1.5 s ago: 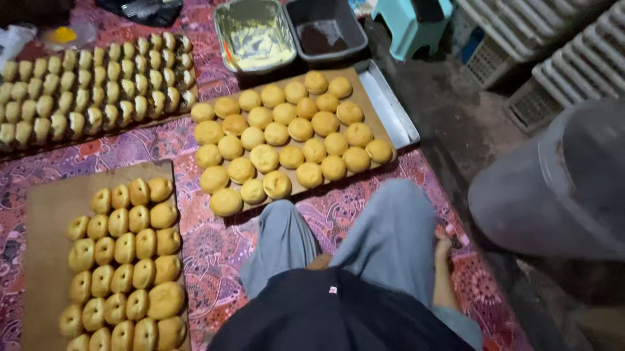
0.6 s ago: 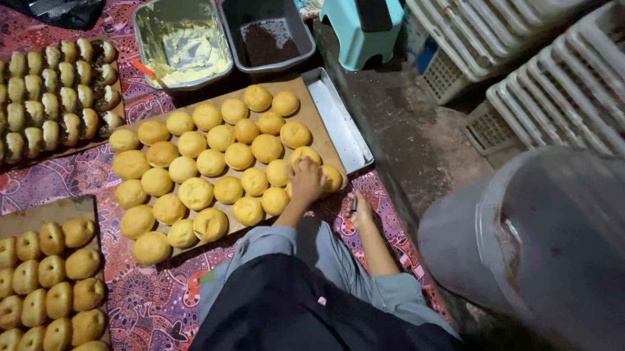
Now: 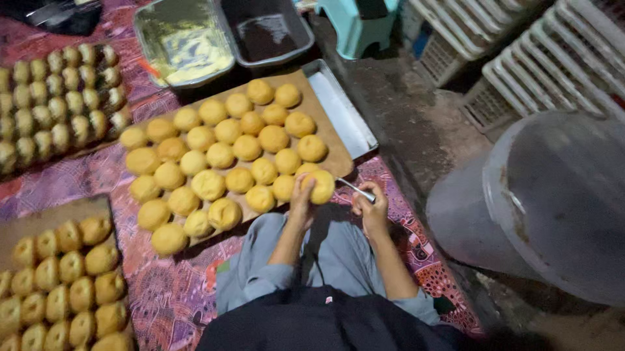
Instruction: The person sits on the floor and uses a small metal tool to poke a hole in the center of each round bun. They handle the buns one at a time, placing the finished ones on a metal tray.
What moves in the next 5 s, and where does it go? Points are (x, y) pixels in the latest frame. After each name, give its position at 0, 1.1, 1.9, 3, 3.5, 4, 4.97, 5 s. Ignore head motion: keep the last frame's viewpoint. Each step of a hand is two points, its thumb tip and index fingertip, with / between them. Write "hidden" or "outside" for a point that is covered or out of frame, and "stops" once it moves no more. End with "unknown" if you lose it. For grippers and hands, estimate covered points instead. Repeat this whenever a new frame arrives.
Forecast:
small metal tool: (355, 189) (329, 135) (271, 199) (295, 256) (311, 238) (332, 221) (367, 194) (362, 190)
round golden bun: (319, 186) (255, 250) (224, 228) (276, 262) (293, 250) (305, 210) (313, 175) (313, 175)
round golden bun: (311, 148) (311, 148) (311, 148) (311, 148) (311, 148) (311, 148) (295, 151) (298, 151)
left hand: (316, 181)/(312, 172) (250, 245)/(249, 236) (204, 228)/(207, 217) (258, 238)/(265, 230) (283, 229)/(289, 226) (316, 218)/(295, 190) (302, 155)/(281, 142) (304, 156)/(283, 140)
right hand: (357, 194)/(361, 191) (321, 140)/(325, 137) (279, 199)/(273, 199) (285, 240)/(288, 244) (298, 229)/(299, 238) (307, 196)/(313, 200) (377, 185)/(374, 188) (371, 183)/(369, 184)

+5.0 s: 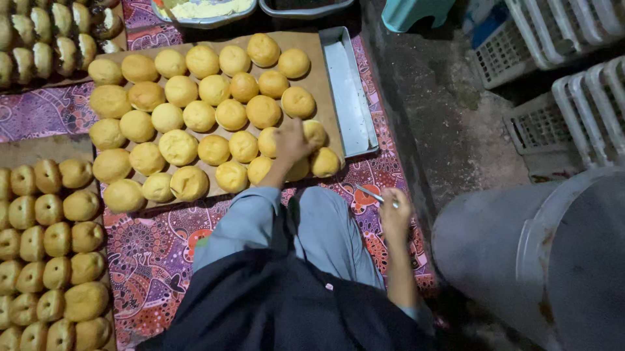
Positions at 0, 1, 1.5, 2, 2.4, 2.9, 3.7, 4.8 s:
small metal tool: (375, 196) (310, 219) (318, 215) (333, 185) (344, 163) (340, 148) (351, 164) (301, 259)
round golden bun: (311, 135) (289, 219) (298, 222) (316, 198) (320, 162) (323, 142) (315, 142) (315, 142)
round golden bun: (298, 102) (298, 102) (298, 102) (298, 102) (298, 102) (298, 102) (310, 127) (274, 219)
left hand: (317, 141)/(297, 118) (277, 192)/(287, 188) (294, 195)/(302, 195) (305, 180)/(311, 178) (314, 150)/(319, 145) (318, 160)/(332, 129) (312, 120)/(298, 103) (247, 206)/(271, 190)
right hand: (386, 190)/(384, 190) (306, 200)/(308, 206) (307, 203)/(311, 213) (326, 181)/(326, 185) (342, 151)/(342, 156) (352, 137)/(351, 143) (357, 164)/(355, 165) (309, 267)/(319, 263)

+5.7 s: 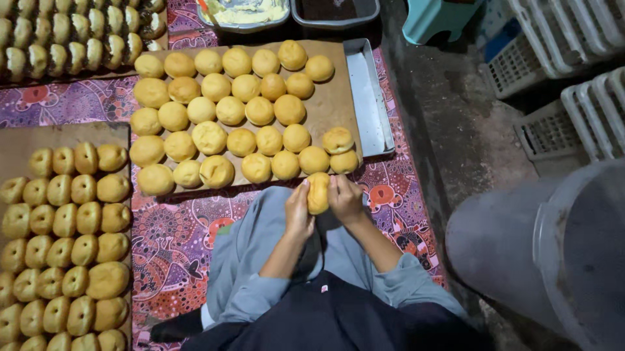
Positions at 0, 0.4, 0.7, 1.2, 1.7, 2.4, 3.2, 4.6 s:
small metal tool: (360, 146) (367, 125) (360, 115) (366, 123) (356, 105) (328, 151) hidden (399, 156)
round golden bun: (318, 193) (318, 138) (328, 119) (333, 120) stops
round golden bun: (318, 68) (318, 68) (318, 68) (320, 66) (324, 80) (290, 142) (313, 175) (336, 107)
left hand: (305, 181)/(314, 178) (324, 155)/(324, 123) (326, 134)/(334, 107) (320, 63)/(306, 59) (328, 81)/(312, 68) (277, 129)/(284, 120) (308, 152)/(316, 149) (332, 112)/(339, 97)
right hand: (332, 177)/(334, 181) (365, 134)/(363, 133) (326, 145)/(351, 126) (342, 146)/(357, 133) (322, 136)/(349, 115) (336, 151)/(335, 151) (325, 161)/(328, 167) (414, 144)/(412, 156)

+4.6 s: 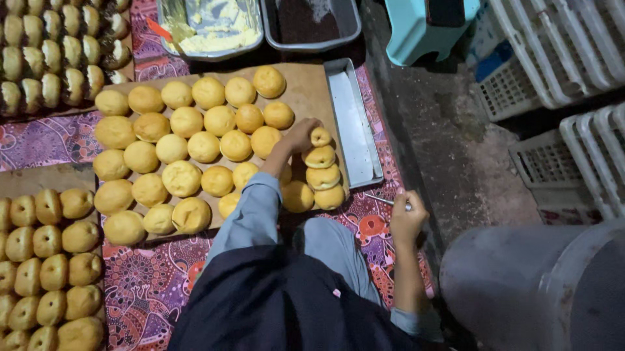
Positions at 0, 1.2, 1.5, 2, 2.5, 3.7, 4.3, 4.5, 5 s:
small metal tool: (386, 201) (314, 266) (302, 288) (306, 293) (310, 282) (315, 265) (317, 256) (373, 246) (412, 256)
round golden bun: (297, 196) (277, 238) (269, 262) (277, 285) (278, 273) (290, 280) (299, 257) (291, 227) (298, 197)
left hand: (315, 142)/(322, 126) (256, 237)/(265, 218) (256, 260)/(261, 238) (275, 277)/(279, 261) (270, 261)/(272, 249) (282, 255)/(288, 251) (308, 275)/(301, 234) (296, 241)/(297, 206) (296, 209)/(306, 186)
right hand: (401, 190)/(399, 201) (321, 267)/(322, 263) (312, 284)/(319, 289) (307, 282)/(314, 288) (318, 273)/(317, 274) (303, 254)/(301, 262) (323, 243)/(324, 241) (386, 235)/(382, 239) (405, 243)/(404, 250)

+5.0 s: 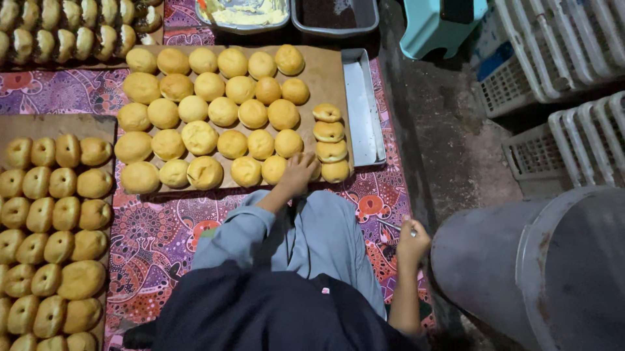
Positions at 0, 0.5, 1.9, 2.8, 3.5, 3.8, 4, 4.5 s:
small metal tool: (412, 230) (375, 220) hidden (321, 227) (324, 204) (336, 199) (338, 208) (347, 218)
round golden bun: (288, 143) (292, 143) (290, 233) (293, 233) (303, 209) (299, 159) (305, 153) (301, 151)
left hand: (305, 184)/(316, 162) (294, 149)/(282, 130) (302, 216)/(304, 206) (297, 211)/(301, 210) (311, 227)/(306, 192) (297, 171)/(303, 149) (306, 158)/(316, 144) (280, 114)/(267, 107)
right hand: (407, 218)/(405, 225) (385, 213)/(383, 216) (310, 222)/(314, 227) (312, 215)/(310, 220) (318, 195)/(319, 200) (346, 189)/(343, 199) (350, 197)/(347, 207) (359, 208)/(353, 217)

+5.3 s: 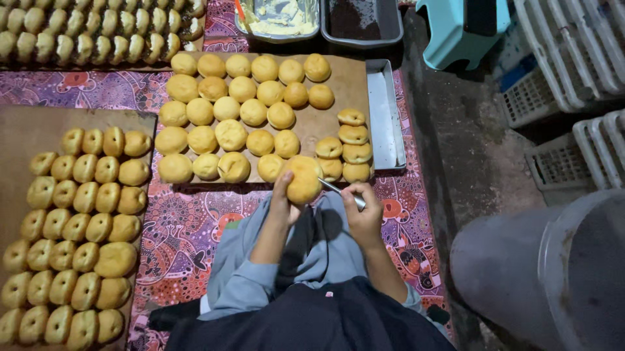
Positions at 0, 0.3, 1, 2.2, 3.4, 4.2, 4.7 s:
small metal tool: (342, 193) (335, 217) (338, 254) (329, 224) (392, 201) (376, 199) (347, 185)
round golden bun: (302, 179) (304, 202) (297, 222) (303, 223) (330, 126) stops
round golden bun: (320, 97) (320, 97) (320, 97) (320, 97) (320, 97) (338, 97) (306, 170)
left hand: (289, 173)/(297, 162) (309, 197)/(304, 178) (280, 202)/(303, 192) (303, 207)/(305, 199) (323, 140)/(329, 124) (345, 106)/(329, 87) (292, 156)/(299, 149)
right hand: (346, 193)/(348, 194) (340, 211)/(345, 217) (343, 263)/(352, 256) (319, 228)/(324, 220) (399, 201)/(401, 202) (382, 201)/(376, 198) (351, 186)/(349, 185)

